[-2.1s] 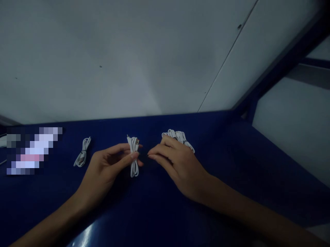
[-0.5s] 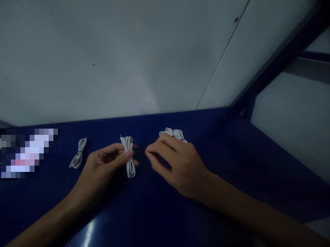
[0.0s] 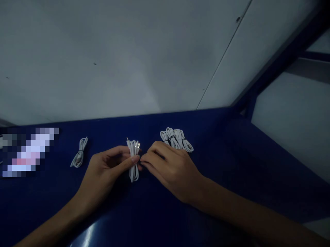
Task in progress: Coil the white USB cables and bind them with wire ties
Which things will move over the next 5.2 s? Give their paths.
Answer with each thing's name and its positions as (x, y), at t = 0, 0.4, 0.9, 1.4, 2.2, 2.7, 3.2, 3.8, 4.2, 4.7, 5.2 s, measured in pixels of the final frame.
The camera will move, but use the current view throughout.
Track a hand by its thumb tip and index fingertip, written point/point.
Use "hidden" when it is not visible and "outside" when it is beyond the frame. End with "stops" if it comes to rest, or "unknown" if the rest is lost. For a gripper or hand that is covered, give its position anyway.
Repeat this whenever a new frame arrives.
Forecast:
white USB cable: (134, 160) (134, 160) (135, 161) (134, 161) (134, 159) (132, 155) (112, 139) (115, 151) (116, 155) stops
black wire tie: (139, 162) (140, 164) (139, 163) (140, 162) (138, 161) (139, 166) (139, 163) (140, 159) (140, 155) stops
left hand: (140, 160)/(140, 154) (141, 159)/(141, 156) (140, 158)/(143, 154) (139, 153)/(143, 151) (139, 153)/(142, 148) (137, 151)/(138, 146) (112, 131)/(115, 131) (132, 147)/(132, 155) (138, 152)/(135, 164) (140, 159)/(136, 169) (141, 153)/(139, 158)
right hand: (148, 157)/(146, 164) (141, 163)/(144, 171) (144, 159)/(150, 170) (147, 155)/(151, 165) (143, 161)/(147, 161) (146, 163)/(150, 173) (147, 172)/(154, 183) (149, 157)/(149, 166) (147, 155)/(146, 154) (151, 153)/(152, 164) (149, 153)/(149, 159)

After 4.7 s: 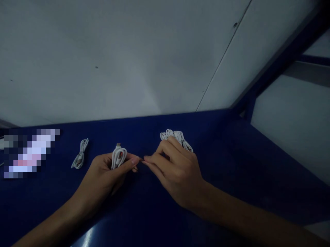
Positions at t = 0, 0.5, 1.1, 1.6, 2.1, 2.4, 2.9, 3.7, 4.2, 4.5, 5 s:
white USB cable: (118, 159) (119, 157) (117, 159) (117, 159) (118, 156) (121, 160) (122, 160) (124, 160) (131, 166) (133, 168) (136, 166)
black wire tie: (142, 159) (143, 157) (140, 158) (142, 160) (150, 157) hidden hidden hidden hidden hidden hidden
left hand: (139, 160)/(135, 170) (140, 154)/(139, 159) (141, 162)/(137, 165) (141, 161)/(139, 164) (133, 146)/(138, 155) (125, 144)/(136, 145) (123, 146)/(135, 145) (127, 147)/(132, 137) (135, 151)/(142, 143) (136, 154)/(145, 149) (137, 155)/(143, 148)
right hand: (151, 155)/(152, 165) (149, 155)/(149, 160) (144, 159)/(143, 162) (140, 166)/(142, 162) (149, 161)/(148, 158) (150, 159)/(150, 155) (152, 163)/(156, 166) (155, 158)/(155, 162) (142, 160)/(141, 167) (139, 163)/(139, 167) (140, 160)/(150, 168)

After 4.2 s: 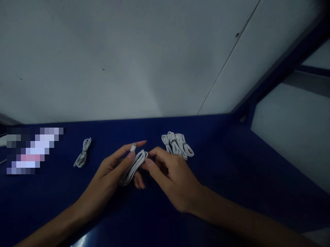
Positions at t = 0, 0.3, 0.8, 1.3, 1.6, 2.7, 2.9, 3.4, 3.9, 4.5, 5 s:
white USB cable: (134, 167) (135, 169) (138, 166) (136, 164) (135, 161) (136, 160) (136, 161) (137, 166) (140, 171) (147, 172) (148, 169)
left hand: (138, 152)/(144, 144) (139, 155)/(147, 151) (140, 156)/(145, 150) (132, 149)/(141, 147) (131, 149)/(135, 148) (131, 148)/(134, 141) (131, 149)/(133, 141) (137, 151)/(141, 146) (139, 157)/(144, 151) (140, 157)/(147, 154) (140, 156)/(147, 153)
right hand: (144, 161)/(143, 168) (141, 164)/(141, 168) (142, 161)/(151, 170) (147, 155)/(153, 164) (154, 145)/(154, 155) (149, 148)/(146, 157) (145, 151)/(141, 157) (141, 157)/(139, 163) (141, 160)/(137, 164) (144, 154)/(140, 162) (146, 152)/(144, 167)

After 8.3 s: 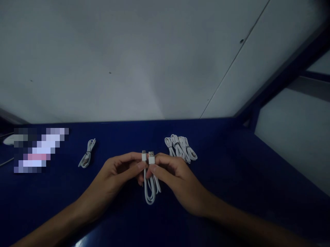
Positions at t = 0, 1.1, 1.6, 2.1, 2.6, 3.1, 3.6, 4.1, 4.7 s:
left hand: (145, 165)/(154, 159) (145, 161)/(151, 171) (146, 163)/(147, 181) (144, 163)/(148, 179) (145, 162)/(148, 180) (146, 162)/(151, 174) (145, 163)/(152, 174) (146, 163)/(155, 166) (146, 164)/(155, 166)

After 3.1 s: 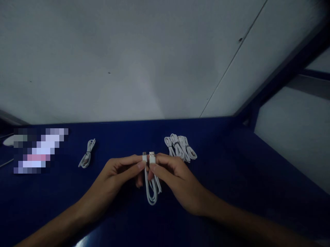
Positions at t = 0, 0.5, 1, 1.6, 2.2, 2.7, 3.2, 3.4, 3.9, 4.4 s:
left hand: (146, 162)/(151, 174) (145, 162)/(152, 174) (146, 163)/(155, 165) (146, 163)/(155, 166) (146, 162)/(155, 166) (145, 162)/(154, 172) (146, 161)/(156, 167) stops

